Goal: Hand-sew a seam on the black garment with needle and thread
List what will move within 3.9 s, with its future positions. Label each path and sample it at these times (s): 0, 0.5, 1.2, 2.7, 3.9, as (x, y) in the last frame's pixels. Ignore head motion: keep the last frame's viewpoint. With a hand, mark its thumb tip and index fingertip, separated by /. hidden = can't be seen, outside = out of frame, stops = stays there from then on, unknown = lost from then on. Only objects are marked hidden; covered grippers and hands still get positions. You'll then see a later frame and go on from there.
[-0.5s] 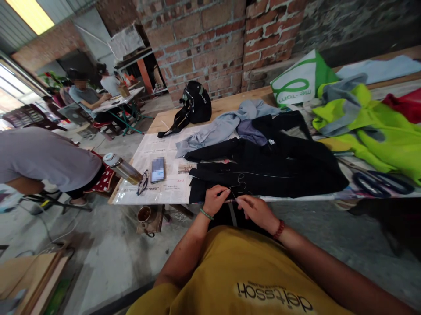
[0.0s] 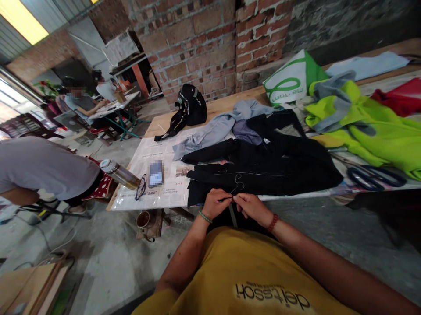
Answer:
sewing needle with thread: (233, 197) (235, 196) (231, 193) (243, 162) (264, 166)
right hand: (234, 197)/(237, 208) (238, 198)/(237, 205) (234, 195)/(229, 195) (245, 158)/(239, 157) (265, 162)/(263, 162)

